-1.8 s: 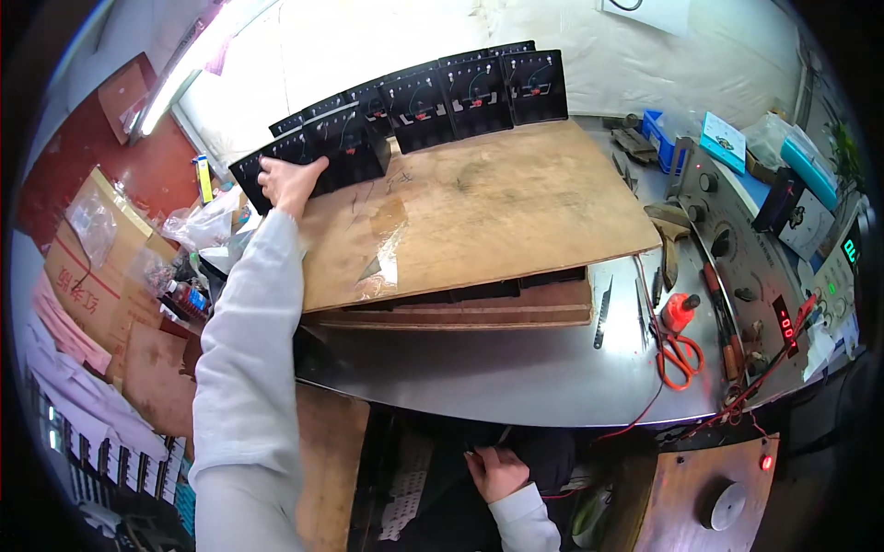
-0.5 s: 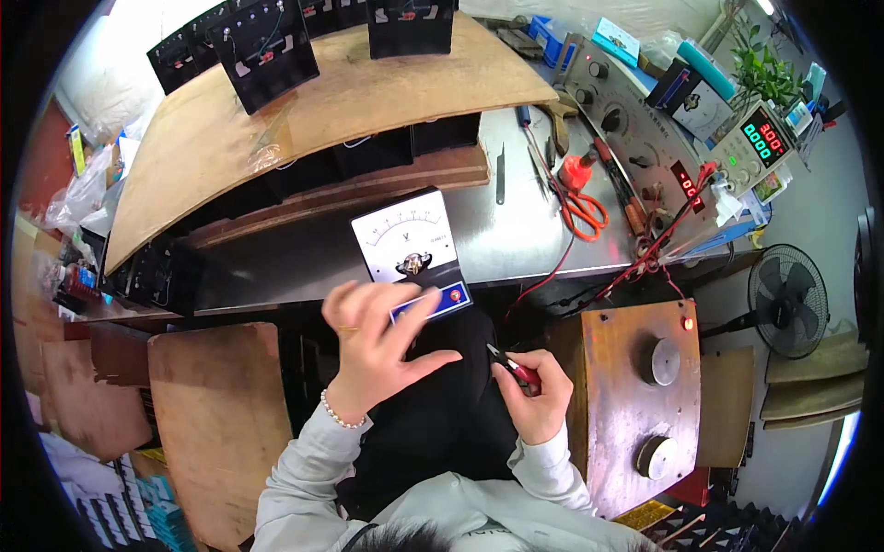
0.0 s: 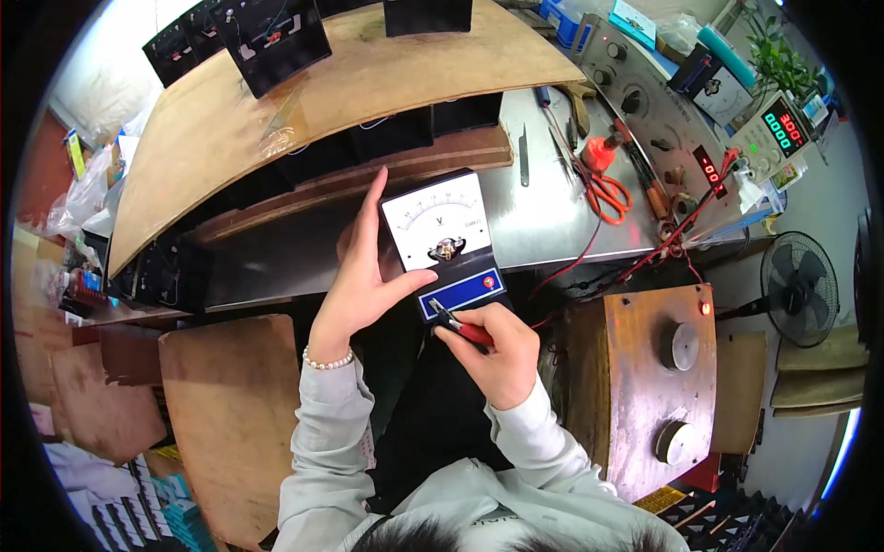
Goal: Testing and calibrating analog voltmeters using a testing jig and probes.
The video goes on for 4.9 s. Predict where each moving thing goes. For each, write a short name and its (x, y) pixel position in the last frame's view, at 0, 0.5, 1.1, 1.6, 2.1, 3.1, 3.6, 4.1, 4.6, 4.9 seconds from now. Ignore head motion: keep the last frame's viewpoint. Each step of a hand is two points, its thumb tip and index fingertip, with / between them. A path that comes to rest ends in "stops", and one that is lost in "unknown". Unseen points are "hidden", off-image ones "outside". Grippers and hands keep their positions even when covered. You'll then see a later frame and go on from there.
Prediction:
black analog voltmeter with white dial: (443, 244) (437, 241) (441, 254) (687, 413) (688, 432) (437, 257) (434, 253) (451, 256) (263, 487) (297, 516)
red alligator clip lead: (474, 334) (499, 293) (498, 302) hidden hidden (485, 312) (492, 318) (546, 330) (491, 370) (507, 345)
black alligator clip lead: (447, 319) (452, 331) (452, 331) (452, 331) (452, 331) (452, 331) (452, 331) (452, 331) (446, 388) (468, 358)
left hand: (434, 278)/(382, 176) (431, 271)/(380, 170) (439, 286)/(386, 185) (533, 393)/(555, 351) (528, 402)/(551, 371) (427, 293)/(380, 198) (426, 289)/(379, 194) (435, 292)/(387, 212) (269, 500)/(218, 487) (302, 529)/(256, 515)
right hand: (446, 332)/(465, 319) (500, 300)/(514, 296) (449, 321)/(513, 248) (659, 414)/(703, 432) (670, 427)/(701, 455) (462, 317)/(515, 259) (483, 326)/(502, 311) (525, 339)/(532, 332) (468, 376)/(474, 370) (482, 351)/(487, 341)

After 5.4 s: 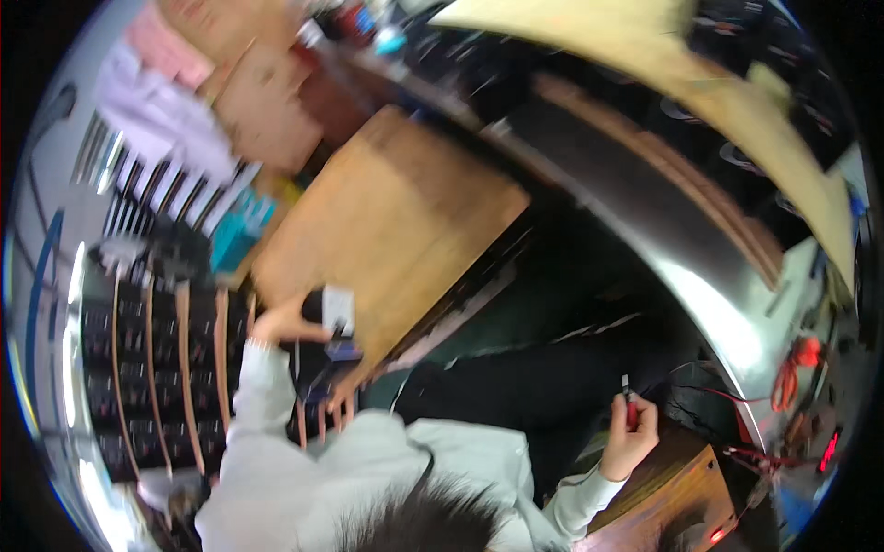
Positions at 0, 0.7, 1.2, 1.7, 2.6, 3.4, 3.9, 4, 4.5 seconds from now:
black analog voltmeter with white dial: hidden (696, 16) (714, 99) (691, 303) (687, 298) (666, 402) outside stops
red alligator clip lead: (631, 411) (596, 438) (622, 432) (644, 399) (681, 373) hidden hidden hidden hidden
black alligator clip lead: (626, 391) (605, 433) (630, 422) (671, 368) (671, 351) stops
left hand: (327, 342)/(323, 296) (701, 3)/outside (713, 115)/(680, 15) (673, 315)/(709, 224) (677, 311)/(711, 213) (632, 424)/(699, 385) (599, 453)/(644, 446) (596, 453)/(640, 447) (578, 448)/(619, 440)
right hand: (617, 397)/(626, 397) (588, 428)/(599, 429) (610, 420)/(621, 423) (634, 370)/(650, 380) (674, 373)/(683, 381) (619, 412)/(697, 444) outside stops

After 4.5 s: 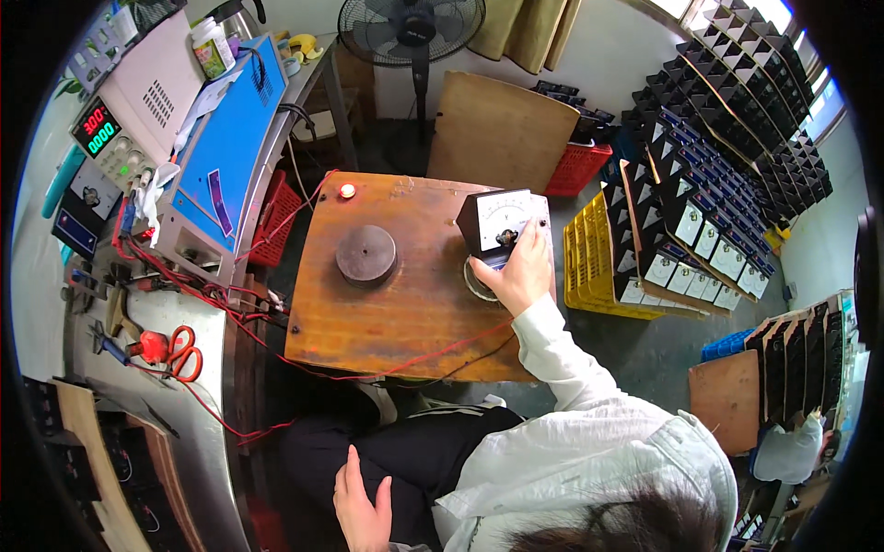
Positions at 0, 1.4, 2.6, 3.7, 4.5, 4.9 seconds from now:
black analog voltmeter with white dial: (497, 226) (229, 523) (215, 536) outside outside outside
red alligator clip lead: hidden hidden (284, 501) (330, 408) (327, 414) (332, 458)
black alligator clip lead: (260, 551) (260, 551) (260, 551) hidden hidden (313, 485)
left hand: (387, 477)/(353, 446) (274, 520)/(217, 543) (247, 525)/(186, 534) outside outside unknown
right hand: (476, 262)/(535, 217) (286, 516)/(217, 465) (292, 515)/(277, 504) (327, 425)/(322, 415) (326, 432)/(318, 424) (331, 474)/(322, 464)

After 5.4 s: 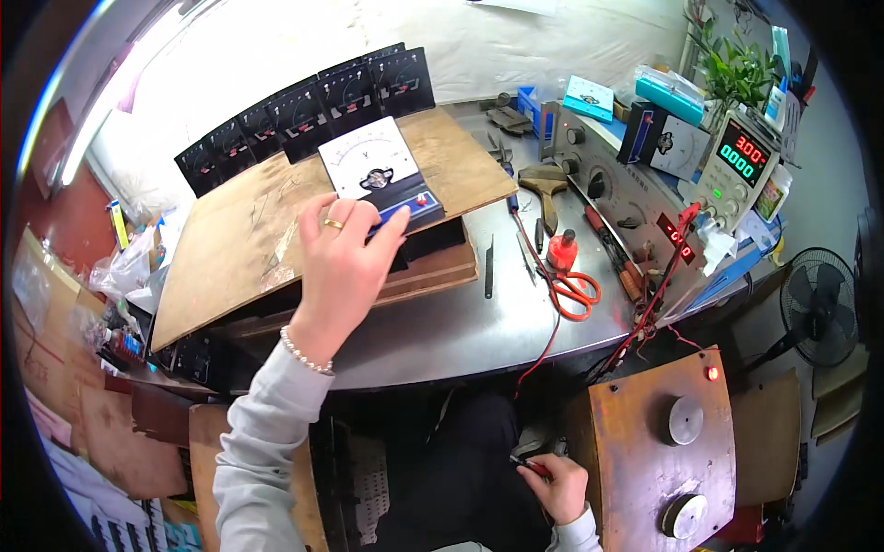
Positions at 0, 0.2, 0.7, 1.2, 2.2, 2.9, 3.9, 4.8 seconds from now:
black analog voltmeter with white dial: (380, 177) (381, 187) (423, 348) (437, 354) (426, 359) (704, 509) (703, 500) (718, 499)
red alligator clip lead: (536, 468) (529, 462) (499, 465) (463, 435) (478, 408) hidden hidden hidden
black alligator clip lead: (522, 462) (511, 457) (470, 454) (428, 417) (421, 426) stops
left hand: (396, 234)/(401, 204) (389, 207)/(321, 139) (418, 369)/(375, 295) (429, 379)/(386, 294) (420, 383)/(377, 297) (523, 522)/(548, 491) (489, 517)/(511, 486) (476, 504)/(488, 471)
right hand: (522, 469)/(532, 461) (510, 464)/(522, 455) (475, 460)/(488, 451) (436, 431)/(453, 419) (457, 411)/(483, 378) (672, 506)/(718, 521) (675, 500)/(719, 522) (691, 499)/(732, 512)

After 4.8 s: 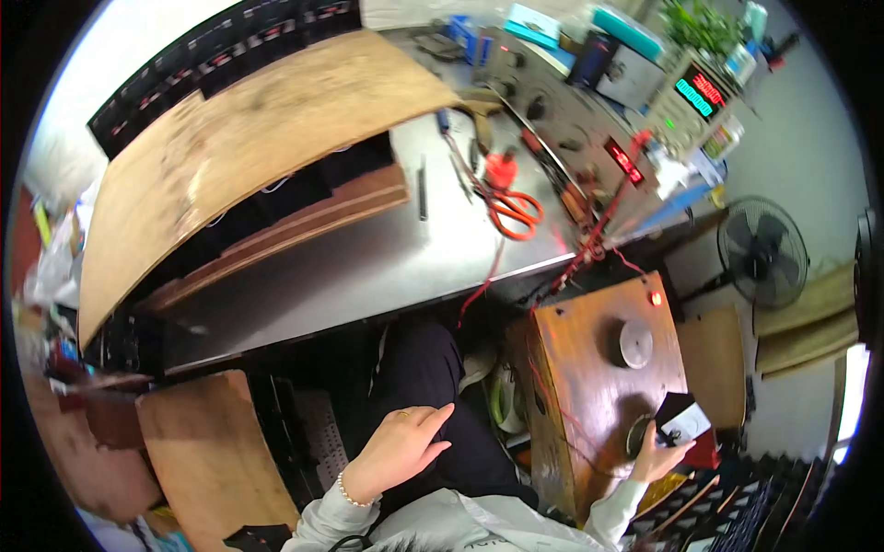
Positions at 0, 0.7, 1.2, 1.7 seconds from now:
black analog voltmeter with white dial: (680, 421) (361, 300) stops
left hand: (446, 445)/(450, 408) (360, 332)/(303, 238) (360, 331)/(301, 238) (364, 328)/(307, 233)
right hand: (654, 421)/(696, 434) (413, 353)/(446, 292) (420, 366)/(448, 323) (421, 358)/(434, 345)

